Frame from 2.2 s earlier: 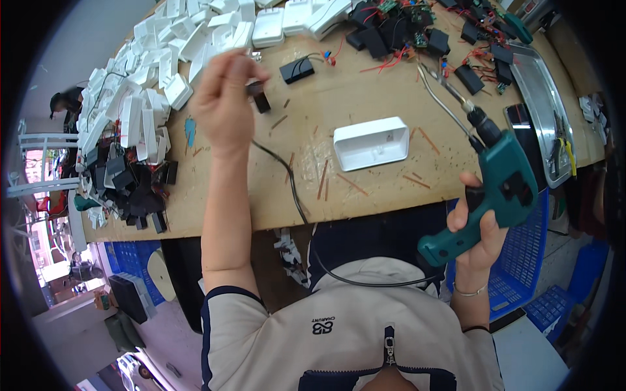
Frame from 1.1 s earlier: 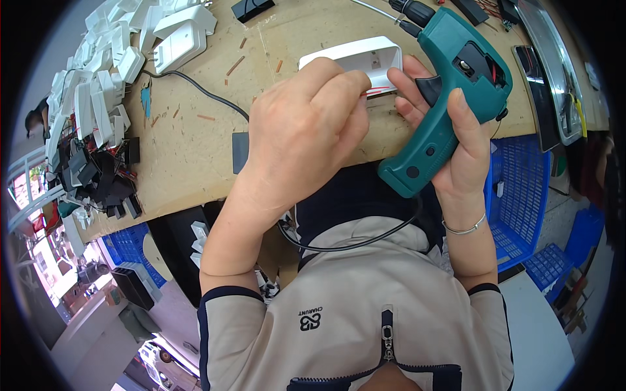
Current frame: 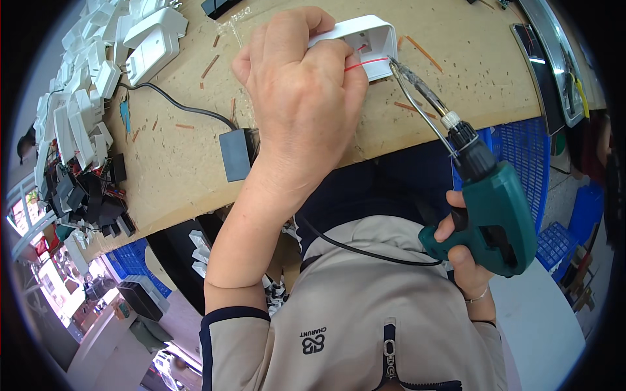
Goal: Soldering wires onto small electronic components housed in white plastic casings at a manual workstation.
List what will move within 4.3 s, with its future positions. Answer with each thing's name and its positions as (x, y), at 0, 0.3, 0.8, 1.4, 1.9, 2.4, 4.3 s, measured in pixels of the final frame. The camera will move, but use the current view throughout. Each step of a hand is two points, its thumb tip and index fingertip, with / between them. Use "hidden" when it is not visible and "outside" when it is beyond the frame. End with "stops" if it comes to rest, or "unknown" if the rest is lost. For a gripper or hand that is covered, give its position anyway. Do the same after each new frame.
green soldering gun: (497, 215) (490, 202) (488, 186) (490, 178) (494, 178) (495, 179) (528, 218)
left hand: (355, 62)/(352, 55) (354, 63)/(350, 57) (377, 42)/(366, 40) (375, 41)/(369, 37) (373, 45)/(373, 38) (376, 48)/(376, 39) (355, 88)/(365, 74)
right hand: (453, 258)/(459, 193) (450, 240)/(457, 184) (447, 227)/(456, 171) (445, 224)/(457, 174) (446, 225)/(458, 180) (451, 224)/(467, 163) (489, 257)/(504, 193)

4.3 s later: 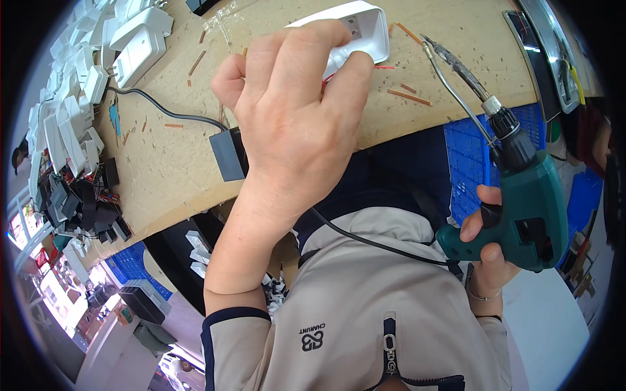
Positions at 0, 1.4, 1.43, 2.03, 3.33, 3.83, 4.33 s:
green soldering gun: (528, 205) (505, 162) (505, 161) (506, 145) (503, 147) stops
left hand: (347, 77)/(356, 62) (341, 42)/(333, 32) (340, 42)/(333, 32) unknown
right hand: (490, 246)/(502, 181) (467, 206)/(472, 143) (467, 204)/(472, 142) (469, 188)/(471, 132) (464, 196)/(477, 125) (460, 196)/(472, 126) (457, 196)/(468, 131)

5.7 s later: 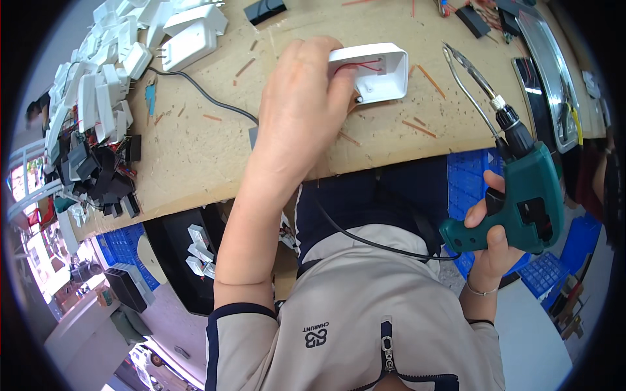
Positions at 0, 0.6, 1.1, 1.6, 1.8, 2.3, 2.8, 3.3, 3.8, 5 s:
green soldering gun: (527, 198) (538, 180) (538, 184) (540, 179) (541, 178) (547, 188) (545, 181) (546, 169) (518, 139) (524, 146)
white plastic casing: (365, 74) (150, 250) hidden hidden hidden hidden hidden hidden hidden hidden
white plastic casing: (188, 46) (188, 46) (188, 46) (199, 35) (192, 39) (385, 87) stops
black module with red wires: (253, 137) (159, 265) hidden hidden hidden hidden hidden hidden hidden hidden
black module with red wires: (264, 11) (264, 11) (264, 11) (264, 11) (264, 11) (264, 11) (264, 11) (239, 43) (211, 91) (280, 139)
left hand: (349, 75)/(330, 49) (151, 255)/(148, 247) (159, 191)/(160, 175) (214, 47)/(201, 16) (202, 59)/(182, 24) (351, 119)/(373, 65) outside/(272, 1) (290, 19)/(291, 11) (191, 26)/(190, 10) (384, 118)/(390, 112)
right hand: (500, 224)/(515, 169) (524, 205)/(521, 150) (521, 211)/(521, 155) (522, 211)/(525, 153) (523, 209)/(527, 152) (532, 217)/(537, 163) (532, 213)/(537, 160) (533, 199)/(534, 149) (514, 172)/(497, 113) (511, 178)/(501, 119)

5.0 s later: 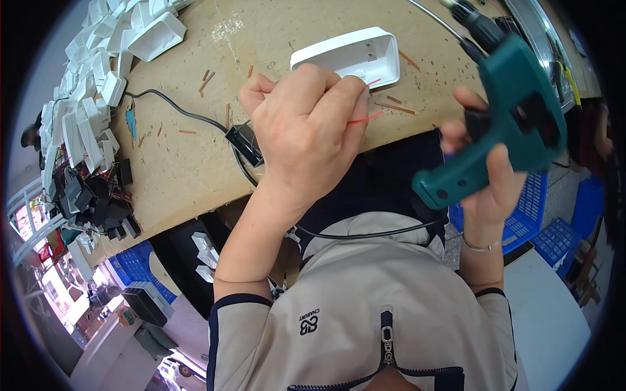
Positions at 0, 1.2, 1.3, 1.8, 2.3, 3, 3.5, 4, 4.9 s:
green soldering gun: (516, 109) (489, 187) (489, 186) (489, 179) (484, 183) (484, 187) (485, 188) (486, 189) (489, 192)
white plastic casing: (346, 60) (365, 58) stops
left hand: (354, 101)/(357, 94) (362, 74)/(358, 69) stops
right hand: (505, 149)/(487, 82) (452, 226)/(461, 173) (451, 225)/(460, 172) (448, 219)/(458, 177) (439, 226)/(453, 184) (435, 235)/(461, 172) unknown

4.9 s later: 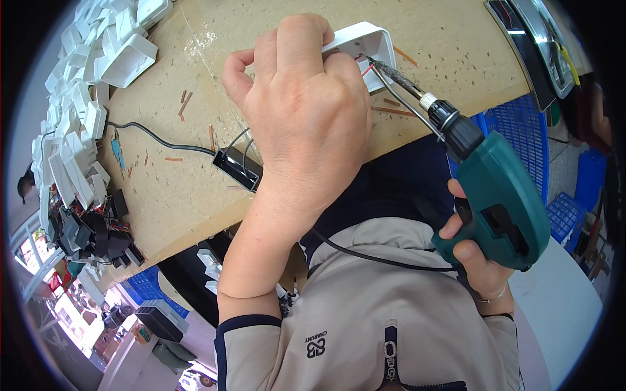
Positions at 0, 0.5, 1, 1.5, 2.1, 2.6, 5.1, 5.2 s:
green soldering gun: (500, 195) (532, 217) (515, 117) (466, 72) (506, 96) (523, 203) (497, 177) (497, 177)
white plastic casing: (355, 57) (352, 59) (334, 62) (334, 62) (348, 59) (349, 59) hidden (351, 58)
left hand: (341, 72)/(334, 65) (340, 77)/(334, 63) (334, 112)/(344, 95) (353, 93)/(361, 80) (339, 65)/(338, 58) (339, 71)/(337, 66) unknown
right hand: (453, 252)/(470, 177) (489, 266)/(497, 188) (524, 168)/(476, 89) (486, 91)/(423, 46) (516, 149)/(466, 68) (493, 257)/(479, 181) (452, 226)/(473, 154) (451, 228)/(473, 154)

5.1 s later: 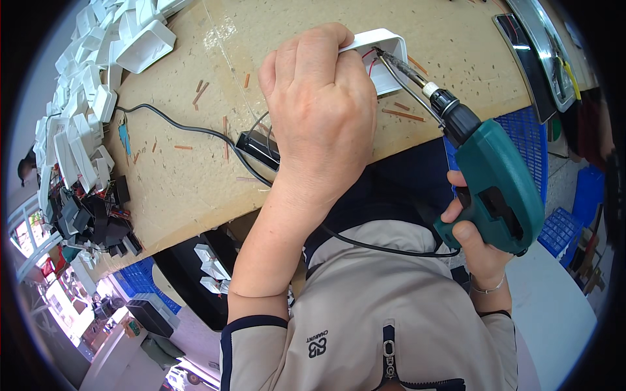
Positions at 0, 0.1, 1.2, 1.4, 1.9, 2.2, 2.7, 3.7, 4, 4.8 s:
green soldering gun: (497, 181) (497, 181) (500, 194) (501, 195) (499, 189) (499, 184) (498, 182) (498, 187) (501, 194) (526, 193)
right hand: (454, 225)/(475, 160) (452, 227)/(475, 160) (458, 238)/(471, 174) (458, 241)/(472, 177) (457, 232)/(469, 172) (458, 231)/(470, 169) (454, 227)/(465, 177) (450, 232)/(471, 169) (456, 238)/(473, 172) (486, 237)/(496, 165)

